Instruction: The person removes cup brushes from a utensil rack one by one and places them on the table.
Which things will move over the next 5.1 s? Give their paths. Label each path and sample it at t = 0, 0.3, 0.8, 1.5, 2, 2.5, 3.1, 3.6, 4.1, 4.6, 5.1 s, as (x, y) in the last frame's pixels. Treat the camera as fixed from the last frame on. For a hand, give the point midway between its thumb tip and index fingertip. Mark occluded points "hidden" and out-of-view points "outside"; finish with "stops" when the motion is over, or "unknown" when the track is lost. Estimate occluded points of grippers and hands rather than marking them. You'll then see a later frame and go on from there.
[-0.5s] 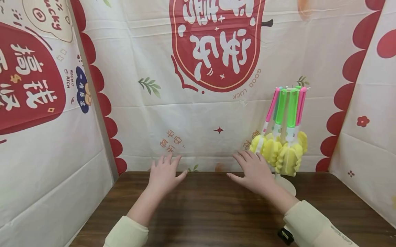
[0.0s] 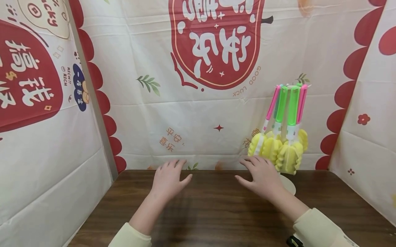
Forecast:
left hand: (195, 168) (195, 171) (195, 173) (199, 179) (199, 181) (199, 182) (200, 183) (210, 194) (213, 194) (210, 191) (208, 189)
right hand: (244, 169) (250, 175) (258, 183) (269, 184) (275, 183) (279, 181) (281, 176) (281, 171) (279, 168) (279, 173) (275, 175)

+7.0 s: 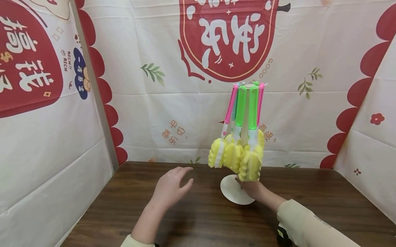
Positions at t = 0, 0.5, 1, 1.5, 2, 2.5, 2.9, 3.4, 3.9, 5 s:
white utensil rack: (243, 142) (234, 142) (223, 142) stops
pink-handled sponge cup brush: (225, 130) (215, 131) (205, 133) (202, 135) stops
green-handled sponge cup brush: (238, 133) (229, 134) (218, 135) stops
left hand: (199, 174) (196, 170) (194, 167) (196, 168) (198, 166) (199, 166) (198, 165) (199, 163) (200, 162) (202, 158)
right hand: (244, 180) (236, 181) (227, 182) (223, 180) (224, 181) (227, 180) (233, 186) (234, 191) (231, 199) (226, 185)

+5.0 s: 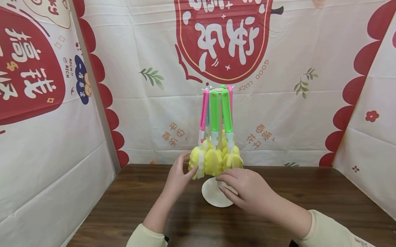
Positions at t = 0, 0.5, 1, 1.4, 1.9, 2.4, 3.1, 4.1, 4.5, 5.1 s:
left hand: (201, 159) (203, 159) (201, 155) (204, 151) (206, 149) (208, 147) (209, 149) (210, 154) (210, 156) (206, 154)
right hand: (224, 184) (230, 158) (235, 133) (235, 119) (230, 105) (224, 94) (221, 93) stops

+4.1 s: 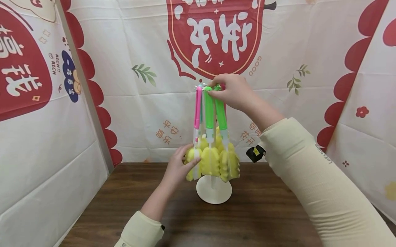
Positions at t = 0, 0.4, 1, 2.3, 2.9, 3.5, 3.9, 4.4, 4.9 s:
pink-handled sponge cup brush: (196, 135) (195, 136) (191, 135) (170, 151) (152, 160) (139, 167) (131, 172) (127, 178) (124, 185)
left hand: (203, 151) (203, 153) (200, 151) (178, 165) (159, 174) (146, 180) (138, 185) (133, 189) (130, 195)

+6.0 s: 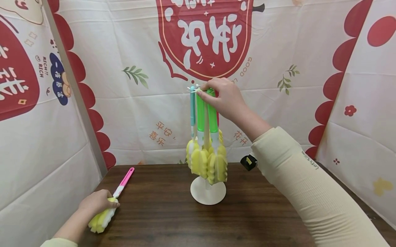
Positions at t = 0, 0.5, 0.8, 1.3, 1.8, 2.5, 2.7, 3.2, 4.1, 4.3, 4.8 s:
left hand: (123, 204) (122, 203) (121, 201) (127, 187) (147, 171) (170, 160) (177, 159) (186, 158) (196, 154) (197, 153) (201, 152)

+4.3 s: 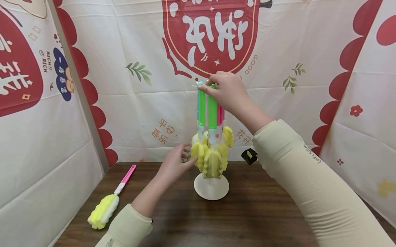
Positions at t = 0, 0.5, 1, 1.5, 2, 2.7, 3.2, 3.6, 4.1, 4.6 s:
green-handled sponge cup brush: (201, 132) (201, 132) (201, 132) (201, 131) (201, 132) (199, 130) (196, 128) (188, 135) (175, 146) (168, 151)
left hand: (200, 151) (204, 150) (206, 152) (204, 152) (201, 153) (199, 152) (196, 152) (188, 158) (176, 166) (168, 172)

